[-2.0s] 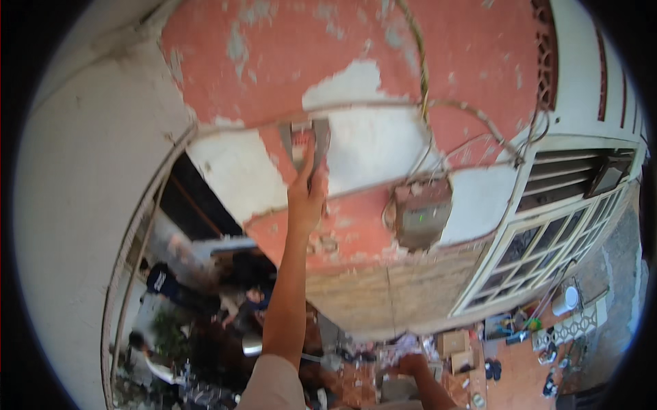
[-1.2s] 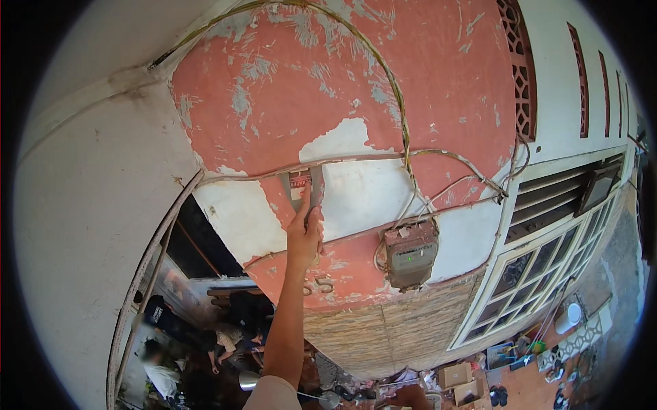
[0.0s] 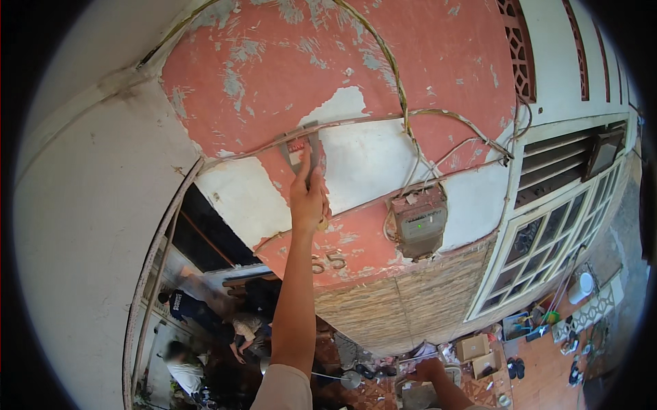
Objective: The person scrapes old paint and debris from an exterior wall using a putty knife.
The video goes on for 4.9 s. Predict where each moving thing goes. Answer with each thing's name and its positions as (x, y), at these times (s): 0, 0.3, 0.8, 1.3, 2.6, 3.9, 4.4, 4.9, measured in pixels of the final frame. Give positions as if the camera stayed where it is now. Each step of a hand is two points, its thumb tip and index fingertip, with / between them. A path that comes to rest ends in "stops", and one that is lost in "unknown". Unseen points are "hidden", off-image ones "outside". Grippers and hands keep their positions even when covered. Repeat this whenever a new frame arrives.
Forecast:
putty knife with yellow handle: (308, 166) (309, 183) (367, 282) (392, 356) (414, 358) (293, 68) (284, 80) (279, 80)
left hand: (321, 177)/(312, 154) (322, 188)/(313, 165) (374, 294)/(370, 275) (400, 360)/(404, 355) (411, 357)/(412, 351) (432, 373)/(424, 370) stops
right hand: (406, 377)/(422, 373) (406, 377)/(423, 372) (404, 376)/(420, 372) (406, 375)/(417, 367) (419, 362)/(418, 352) (241, 40)/(252, 42) (230, 52)/(243, 60) (217, 54)/(230, 61)

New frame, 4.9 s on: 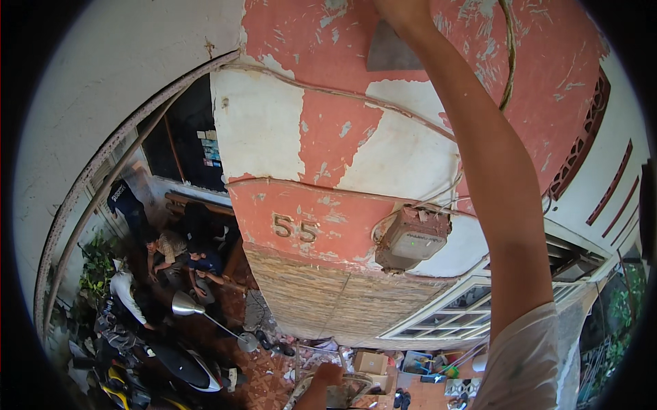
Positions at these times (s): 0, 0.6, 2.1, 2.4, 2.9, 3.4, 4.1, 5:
putty knife with yellow handle: (393, 31) (383, 41) (387, 40) (381, 40) (373, 40) (380, 55) (384, 38) (379, 40)

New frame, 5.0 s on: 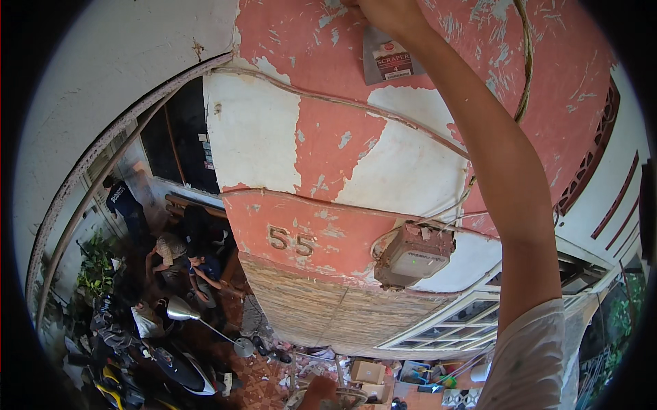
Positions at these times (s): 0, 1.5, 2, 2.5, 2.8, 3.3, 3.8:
putty knife with yellow handle: (386, 41) (383, 49) (382, 46) (403, 48) (381, 42) (369, 48) (372, 64)
right hand: outside outside (328, 1)/outside (376, 43)/(397, 9) (355, 31)/(370, 5) (344, 23)/outside (343, 41)/(356, 19)

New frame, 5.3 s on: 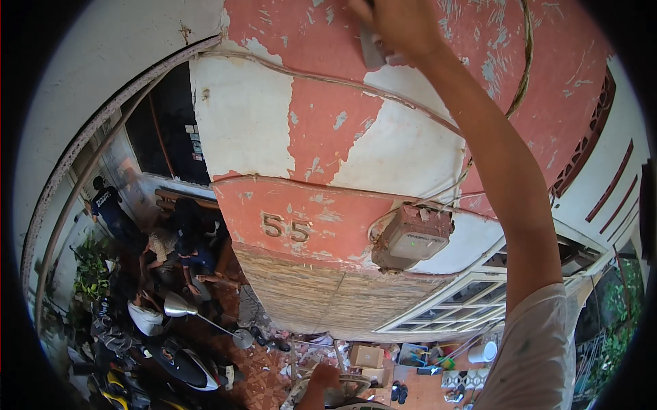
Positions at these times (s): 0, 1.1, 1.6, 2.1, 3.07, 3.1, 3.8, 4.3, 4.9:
putty knife with yellow handle: (378, 29) (361, 40) (354, 34) (389, 16) (394, 18) (396, 20) (400, 23) (391, 28) (370, 38)
right hand: (349, 3)/outside (332, 18)/outside (320, 27)/(334, 3) outside outside outside outside outside (349, 17)/outside

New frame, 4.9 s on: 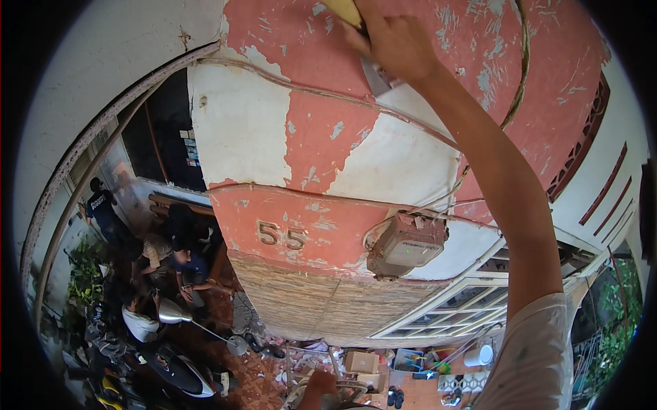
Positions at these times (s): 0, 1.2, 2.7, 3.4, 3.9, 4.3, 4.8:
putty knife with yellow handle: (370, 47) (361, 56) (387, 32) (397, 34) (402, 39) (403, 40) (422, 16)
right hand: (349, 25)/outside (341, 39)/(351, 14) (374, 7)/outside (375, 2)/outside outside (386, 19)/(408, 2) outside

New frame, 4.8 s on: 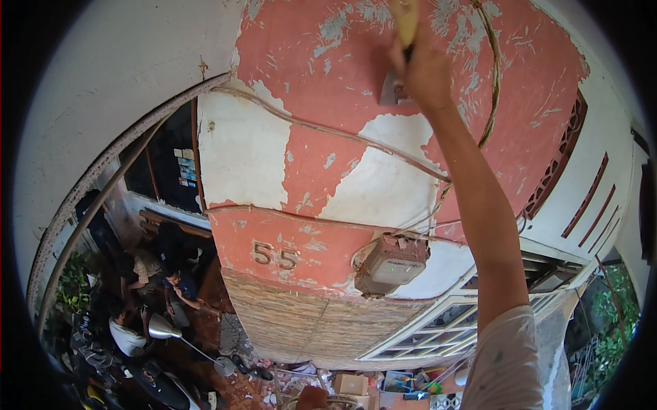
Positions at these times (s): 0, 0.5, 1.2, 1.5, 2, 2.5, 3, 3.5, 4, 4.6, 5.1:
putty knife with yellow handle: (404, 59) (391, 69) (395, 74) (395, 76) (389, 72) (373, 89) (377, 78) (381, 92) (350, 350) (343, 366) (339, 353)
right hand: (384, 45)/(402, 33) (379, 63)/(395, 50) (385, 53)/(406, 43) (383, 52)/(402, 47) (376, 58)/(392, 46) (358, 71)/(374, 61) (356, 62)/(372, 52) (364, 83)/(377, 71) (351, 349)/(356, 342) (353, 380)/(345, 369) (369, 371)/(353, 352)

